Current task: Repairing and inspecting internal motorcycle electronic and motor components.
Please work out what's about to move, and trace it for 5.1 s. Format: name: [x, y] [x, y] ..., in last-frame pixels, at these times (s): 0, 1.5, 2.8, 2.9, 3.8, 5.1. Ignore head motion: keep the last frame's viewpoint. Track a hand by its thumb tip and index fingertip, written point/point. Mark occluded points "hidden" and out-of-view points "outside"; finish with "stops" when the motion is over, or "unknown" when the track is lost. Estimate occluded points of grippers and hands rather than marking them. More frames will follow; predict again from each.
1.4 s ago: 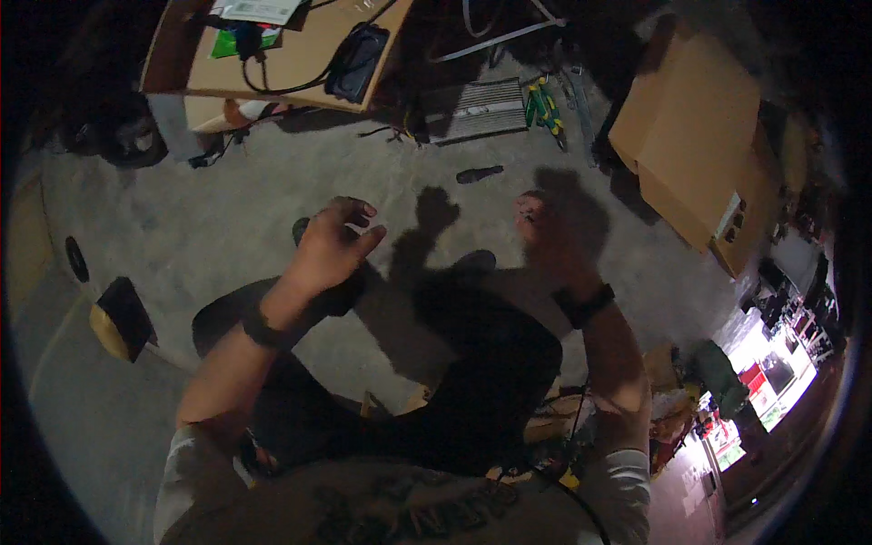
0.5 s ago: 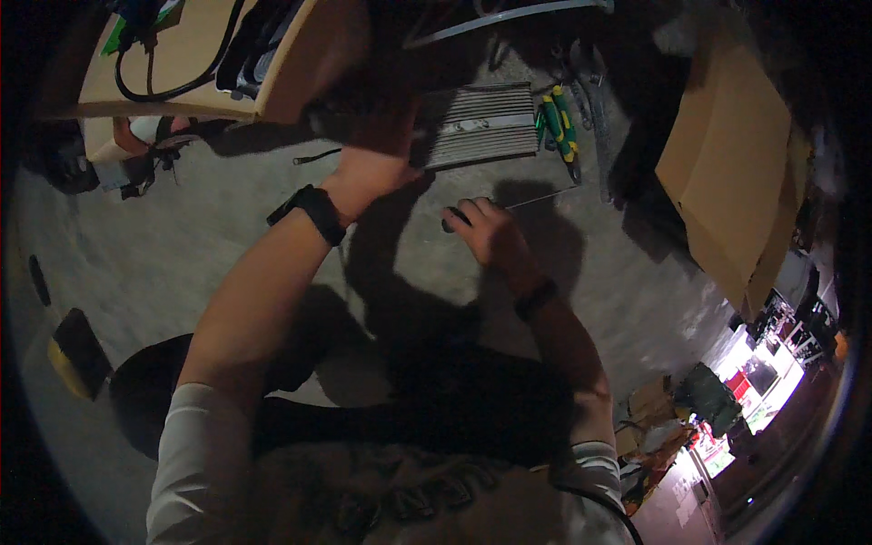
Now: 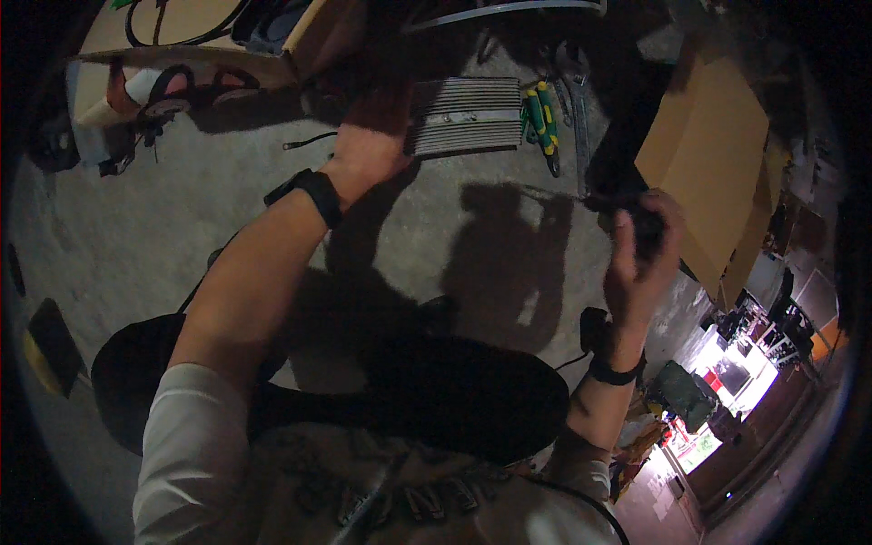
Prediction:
long black-handled screwdriver: [594, 202] [545, 126] [526, 216] [521, 211] [551, 185] [551, 185]
teal-handled screwdriver: [530, 125] [530, 125] [530, 125] [530, 125] [551, 112] [508, 129]
left hand: [407, 137]/[408, 83] [408, 147]/[413, 92] [399, 153]/[412, 79] [396, 152]/[407, 79] [379, 170]/[386, 92] [393, 158]/[407, 89]
right hand: [616, 214]/[639, 197] [625, 135]/[651, 119] [564, 251]/[562, 250] [559, 243]/[553, 245] [543, 114]/[553, 121] [538, 152]/[544, 131]

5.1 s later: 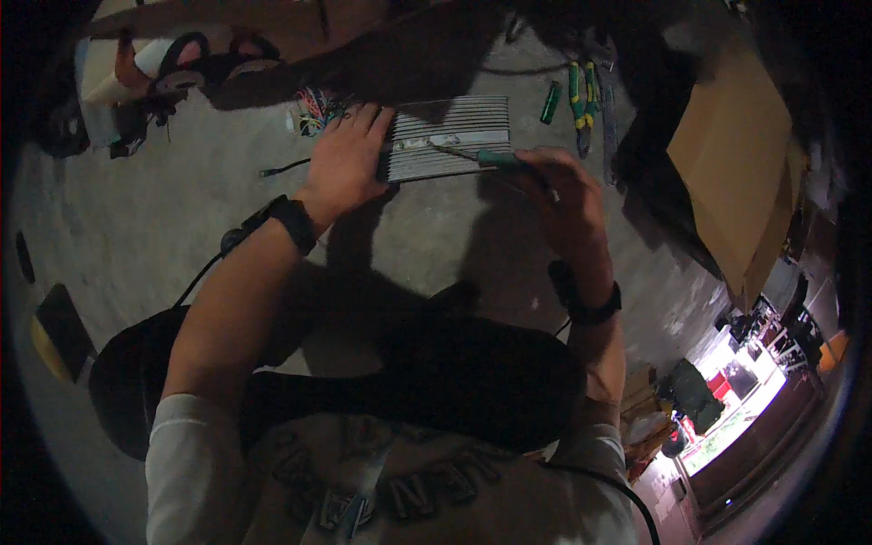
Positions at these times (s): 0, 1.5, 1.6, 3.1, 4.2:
teal-handled screwdriver: [486, 158] [455, 144] [455, 144] [413, 151] [478, 185]
left hand: [381, 177]/[390, 108] [383, 181]/[393, 109] [383, 181]/[392, 110] [386, 170]/[395, 108] [410, 170]/[414, 118]
right hand: [521, 178]/[526, 158] [515, 134]/[513, 116] [516, 134]/[514, 116] [481, 164]/[475, 150] [471, 195]/[486, 191]

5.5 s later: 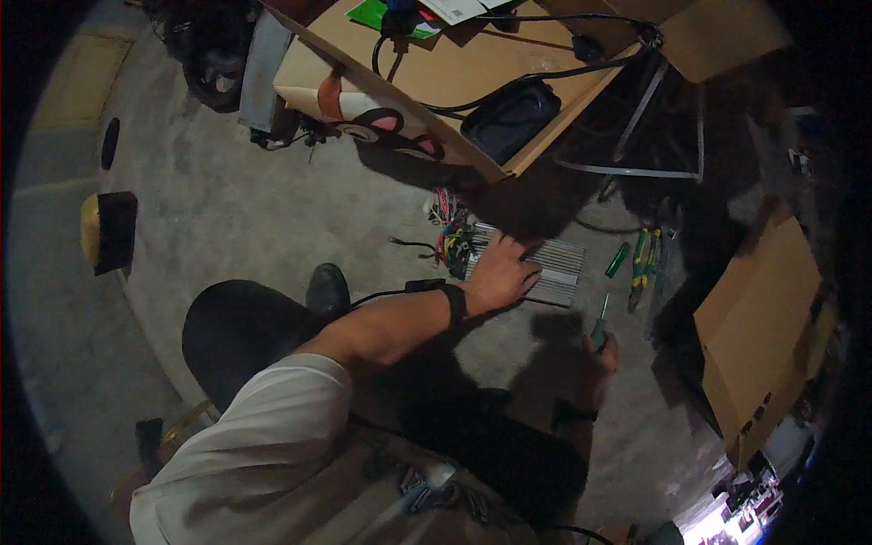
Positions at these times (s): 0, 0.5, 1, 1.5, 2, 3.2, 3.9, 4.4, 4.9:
ribbed silver motor controller with wires: [534, 267] [532, 267] [536, 270] [539, 272] [532, 271] [529, 268] [519, 265] [502, 268] [489, 264]
translucent green-handled screwdriver: [617, 260] [617, 260] [617, 260] [617, 260] [617, 260] [614, 259] [587, 270] [575, 273] [569, 275]
left hand: [536, 279]/[536, 269] [535, 280]/[536, 270] [537, 282]/[535, 272] [538, 279]/[538, 269] [533, 279]/[531, 269] [486, 295]/[498, 234] [465, 284]/[483, 221] [447, 289]/[465, 225] [504, 307]/[524, 267]
right hand: [591, 340]/[605, 337] [587, 334]/[604, 331] [587, 337]/[603, 335] [590, 338]/[603, 336] [593, 335]/[606, 328] [599, 263]/[614, 268] [580, 282]/[591, 272] [569, 283]/[580, 275] [595, 314]/[597, 304]

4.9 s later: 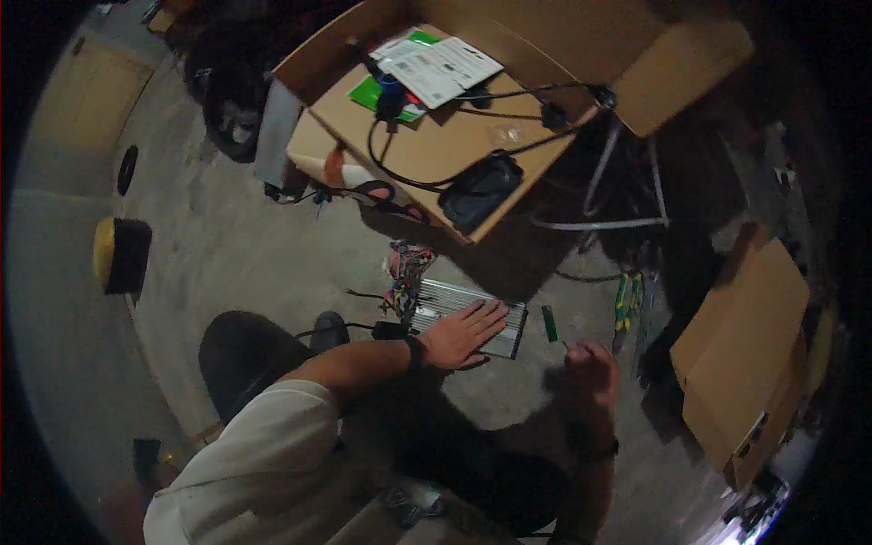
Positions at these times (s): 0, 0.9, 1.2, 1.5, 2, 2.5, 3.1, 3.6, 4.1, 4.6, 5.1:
left hand: [486, 356]/[505, 318] [418, 445]/[420, 437] [294, 454]/[294, 440] [213, 439]/[220, 423] [187, 478]/[198, 480] [125, 380]/[139, 384] [79, 214]/[95, 220] [95, 183]/[105, 185] [89, 177]/[97, 185] [87, 153]/[93, 160] [104, 144]/[110, 148]
right hand: [572, 360]/[575, 350] outside outside unknown

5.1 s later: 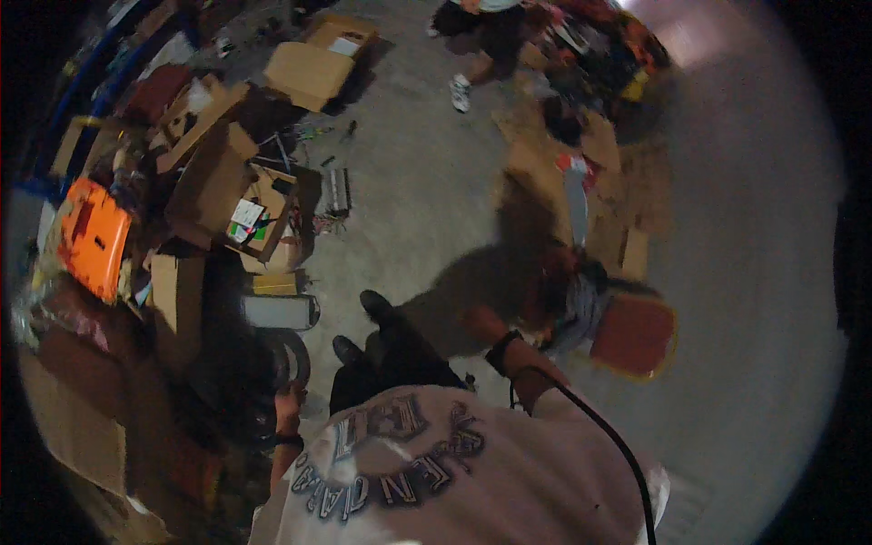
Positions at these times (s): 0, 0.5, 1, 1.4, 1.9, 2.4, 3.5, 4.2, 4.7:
left hand: [296, 378]/[300, 383] [281, 407]/[275, 402] [264, 394]/[260, 390] [259, 350]/[254, 344] [268, 321]/[268, 314] [337, 176]/[325, 182] [404, 100]/[395, 105] [416, 28]/[413, 34] [445, 12]/[439, 18]
right hand: [457, 320]/[465, 319] [439, 394]/[447, 401] [403, 340]/[407, 341] [376, 284]/[380, 282] [440, 327]/[444, 335] [470, 286]/[466, 299] [530, 163]/[528, 169] [520, 113]/[520, 121] [548, 60]/[547, 67]

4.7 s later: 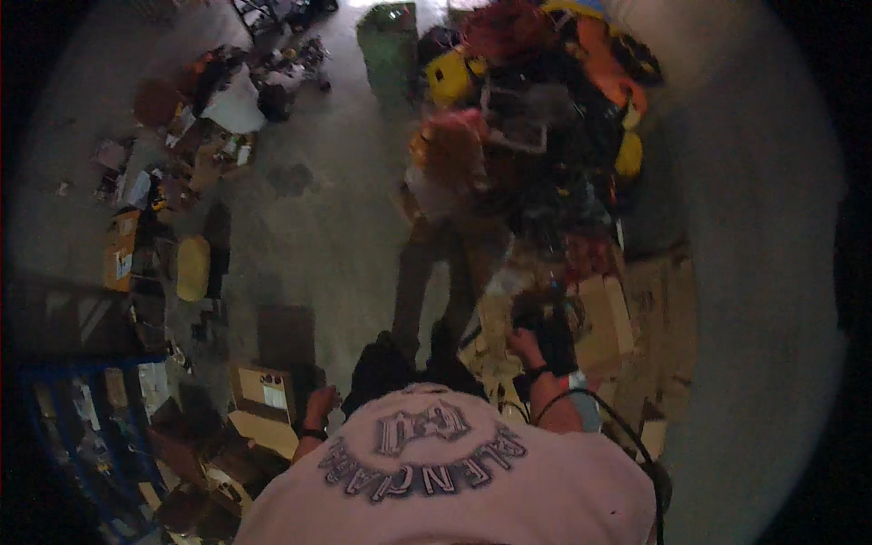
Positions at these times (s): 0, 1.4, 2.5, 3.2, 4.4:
left hand: [336, 388]/[337, 390] [299, 229]/[299, 235] [259, 118]/[261, 121] [296, 59]/[296, 65] [321, 10]/[323, 15]
right hand: [503, 331]/[506, 338] [458, 213]/[459, 209] [377, 99]/[382, 108] [402, 25]/[405, 30] outside

